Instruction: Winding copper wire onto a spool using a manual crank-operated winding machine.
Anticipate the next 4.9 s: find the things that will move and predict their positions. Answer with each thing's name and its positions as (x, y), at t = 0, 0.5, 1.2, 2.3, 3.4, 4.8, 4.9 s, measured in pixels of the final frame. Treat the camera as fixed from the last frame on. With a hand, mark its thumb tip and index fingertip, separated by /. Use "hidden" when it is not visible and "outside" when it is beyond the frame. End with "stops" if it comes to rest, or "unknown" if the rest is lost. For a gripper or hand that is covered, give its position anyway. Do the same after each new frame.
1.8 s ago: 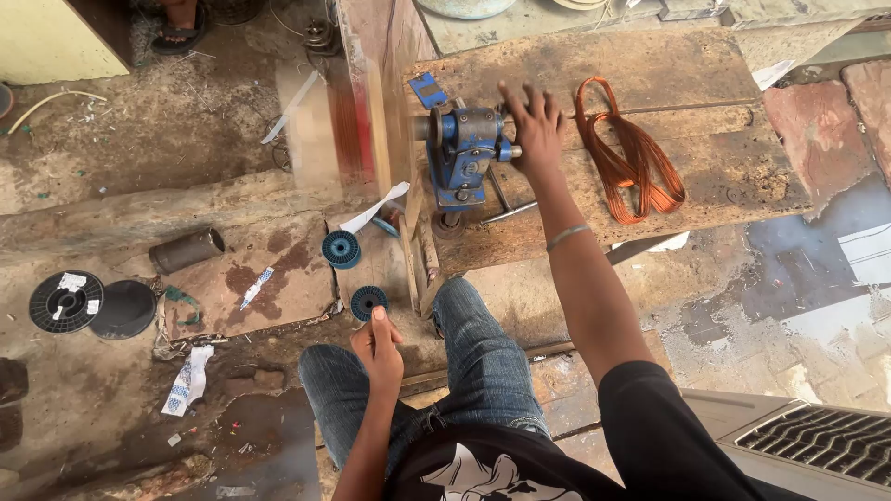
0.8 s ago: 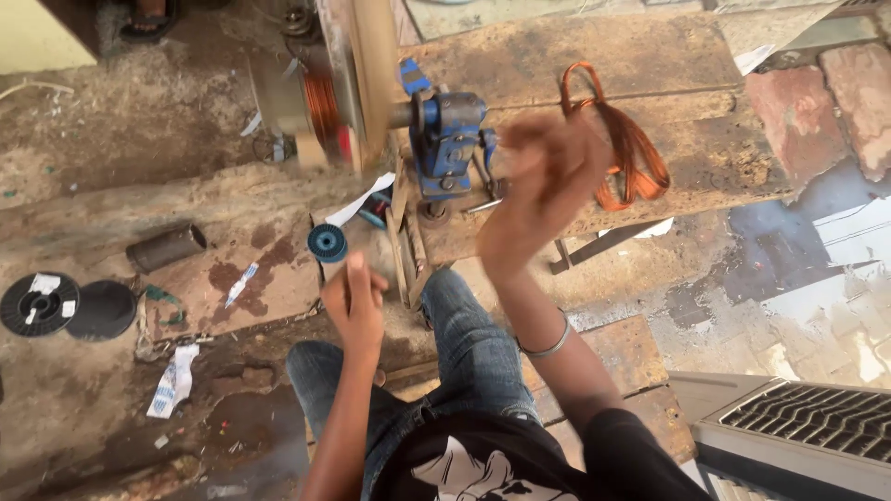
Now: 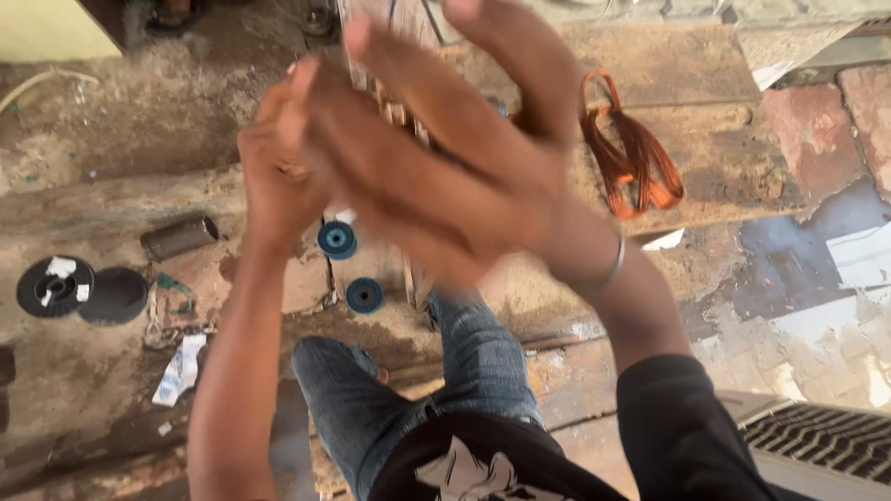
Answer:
wooden winding frame with cylindrical pegs: (390, 111) (379, 116) (365, 121) (389, 127) (391, 122) (383, 89) (383, 89)
copper wire coil: hidden hidden hidden (364, 125) (358, 137) (335, 232) (339, 235)
left hand: (353, 132)/(342, 146) (298, 95)/(325, 71) (302, 95)/(303, 96) (240, 102)/(298, 104) (372, 80)/(364, 92) (280, 167)/(301, 216) (312, 160)/(325, 215)
right hand: (334, 176)/(306, 155) (357, 87)/(358, 61) (325, 81)/(298, 81) (462, 330)/(440, 313) (376, 220)/(393, 235) (367, 192)/(359, 188) (359, 208)/(349, 214)

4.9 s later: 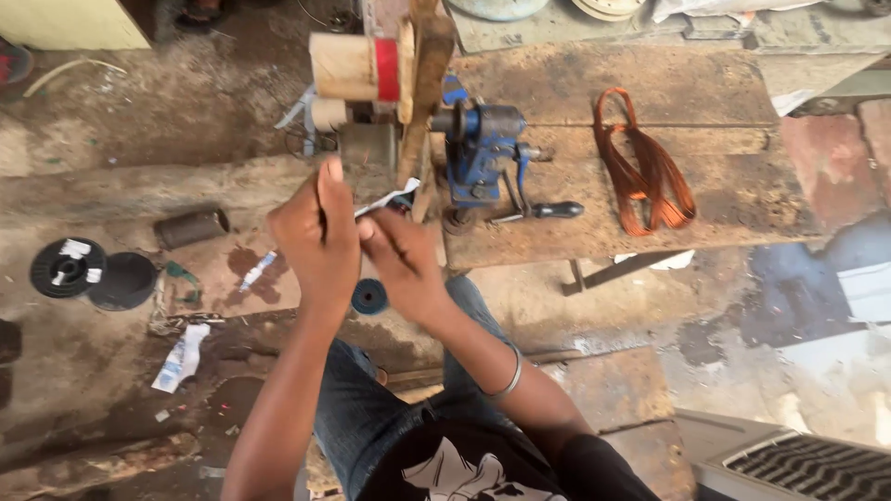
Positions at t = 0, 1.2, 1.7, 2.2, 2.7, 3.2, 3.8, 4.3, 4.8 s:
wooden winding frame with cylindrical pegs: (408, 100) (408, 100) (408, 100) (408, 100) (408, 100) (408, 100) (408, 100) (410, 118) (409, 126)
copper wire coil: (352, 239) (416, 288) (421, 271) (408, 265) (405, 292) (424, 266) (650, 191) stops
left hand: (335, 170)/(343, 223) (407, 236)/(409, 236) (393, 225)/(404, 212) (401, 229)/(404, 228) (404, 232)/(408, 225) (361, 226)/(366, 230) (344, 208)/(322, 180) (348, 131)/(364, 116) (387, 295)/(406, 323)
right hand: (377, 218)/(367, 223) (414, 224)/(423, 226) (432, 209)/(423, 191) (429, 216)/(429, 209) (420, 239)/(429, 232) (464, 269)/(467, 272) (664, 239)/(679, 245) (517, 194)/(528, 180) (532, 202)/(531, 167)

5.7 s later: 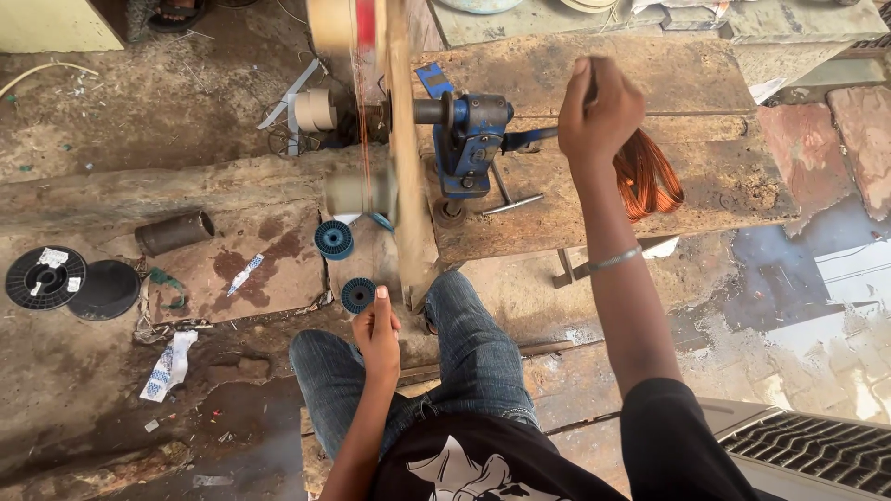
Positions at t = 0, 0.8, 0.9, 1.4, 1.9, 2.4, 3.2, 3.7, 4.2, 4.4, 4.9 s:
blue crank handle with black grip: (574, 118) (524, 85) (524, 88) (519, 146) (520, 195) (552, 182) (531, 73) (515, 162) (535, 206) (556, 188) (556, 84)
wooden winding frame with cylindrical pegs: (398, 125) (388, 123) (390, 104) (392, 123) (390, 122) (385, 91) (390, 118) (390, 119) (391, 120) (392, 124) (392, 114)
copper wire coil: (363, 125) (356, 110) (357, 111) (359, 114) (358, 117) (357, 86) (352, 113) (348, 92) (348, 106) (354, 139) (356, 121)
right hand: (586, 60)/(574, 78) (521, 75)/(520, 47) (519, 81)/(513, 54) (511, 150)/(508, 124) (502, 204)/(518, 196) (556, 163)/(556, 162) (509, 93)/(550, 29) (486, 179)/(509, 146) (520, 204)/(534, 204) (548, 168)/(563, 184) (536, 60)/(554, 45)

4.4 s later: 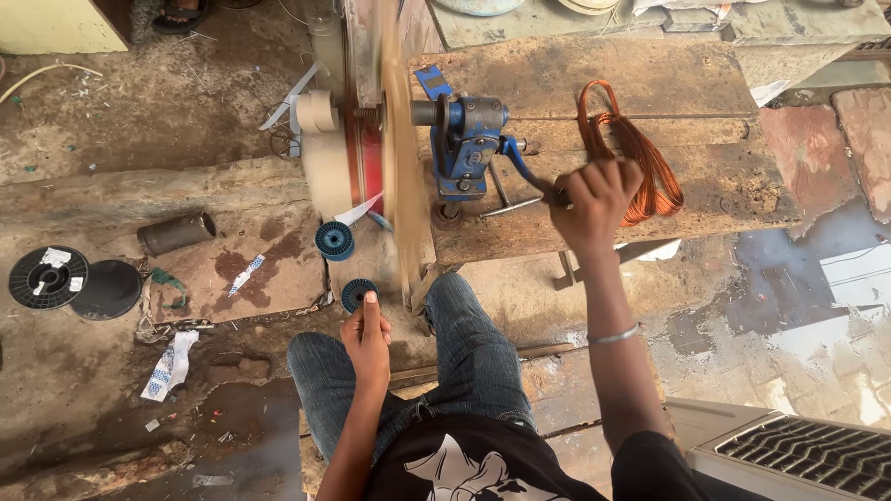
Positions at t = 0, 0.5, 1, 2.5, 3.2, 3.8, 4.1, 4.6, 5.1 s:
blue crank handle with black grip: (554, 191) (555, 88) (525, 115) (543, 69) (518, 180) (561, 167) (560, 98) (523, 109) (524, 192)
copper wire coil: (354, 139) (355, 121) (345, 88) (349, 109) (351, 93) (348, 112) (346, 93) (350, 118) (349, 115)
right hand: (548, 169)/(563, 185) (536, 60)/(555, 45) (509, 138)/(516, 70) (527, 98)/(561, 23) (496, 195)/(519, 177) (560, 142)/(575, 159) (569, 70)/(564, 61) (524, 105)/(524, 56) (503, 213)/(517, 185)

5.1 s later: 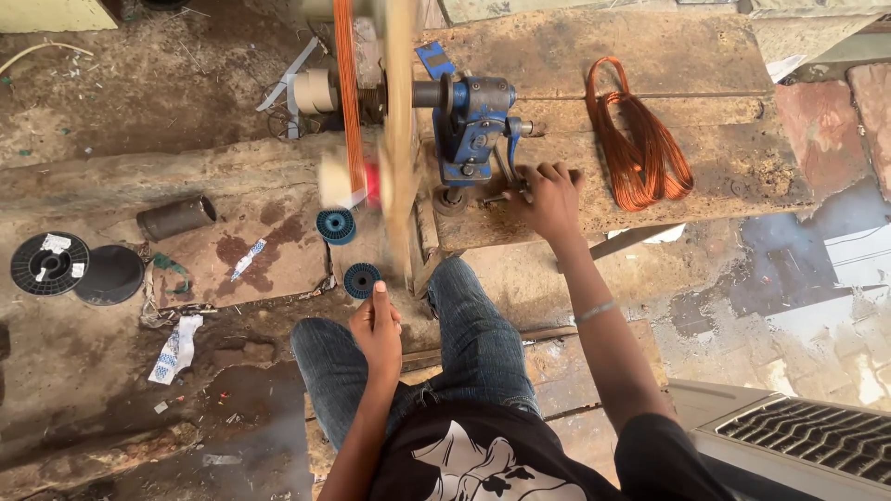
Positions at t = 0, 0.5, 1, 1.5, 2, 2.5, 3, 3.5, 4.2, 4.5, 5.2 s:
blue crank handle with black grip: (528, 175) (563, 147) (543, 52) (520, 142) (543, 194) (563, 76) (531, 89) (527, 177) (568, 93) (539, 55) (522, 176)
copper wire coil: (348, 97) (342, 87) (343, 92) (342, 85) (341, 79) (342, 80) (352, 106) (349, 98) (350, 99) (347, 89) (345, 84)
right hand: (506, 197)/(520, 169) (574, 123)/(567, 126) (545, 46)/outside (501, 159)/(510, 122) (543, 189)/(545, 189) (533, 63)/(576, 18) (539, 117)/(529, 38) (501, 205)/(522, 176) (559, 45)/(579, 30) (538, 63)/outside (496, 190)/(521, 177)

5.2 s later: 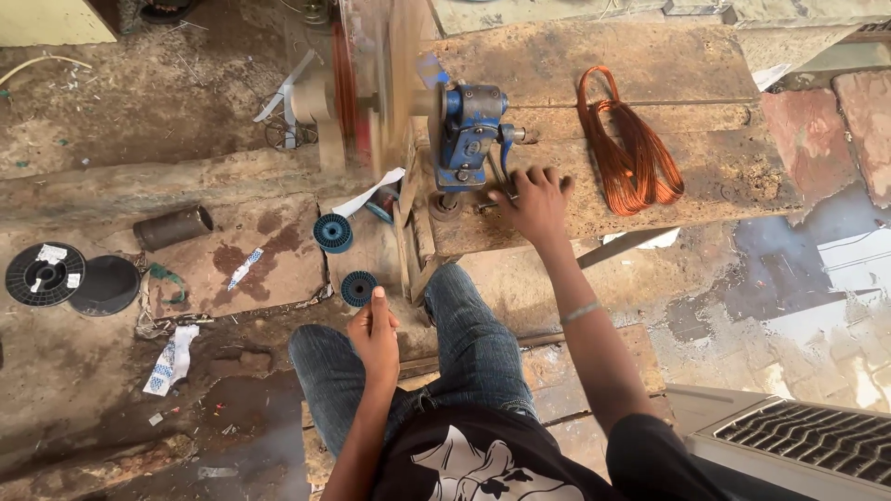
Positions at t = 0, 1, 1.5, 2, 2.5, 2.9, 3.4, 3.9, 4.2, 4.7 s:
blue crank handle with black grip: (518, 181) (541, 62) (518, 154) (543, 199) (558, 90) (522, 90) (516, 184) (562, 171) (558, 98) (522, 110)
wooden winding frame with cylindrical pegs: (393, 104) (393, 114) (395, 121) (393, 116) (391, 104) (396, 125) (393, 119) (392, 114) (387, 101) (390, 121)
copper wire coil: (344, 90) (347, 101) (350, 107) (350, 102) (348, 92) (351, 119) (349, 113) (348, 100) (346, 99) (347, 107)
right hand: (492, 195)/(516, 182) (522, 60)/(542, 15) (492, 168)/(513, 143) (540, 190)/(550, 192) (548, 56)/(563, 42) (527, 111)/(524, 56) (494, 195)/(513, 178) (552, 150)/(568, 155) (549, 66)/(565, 48) (520, 133)/(521, 70)

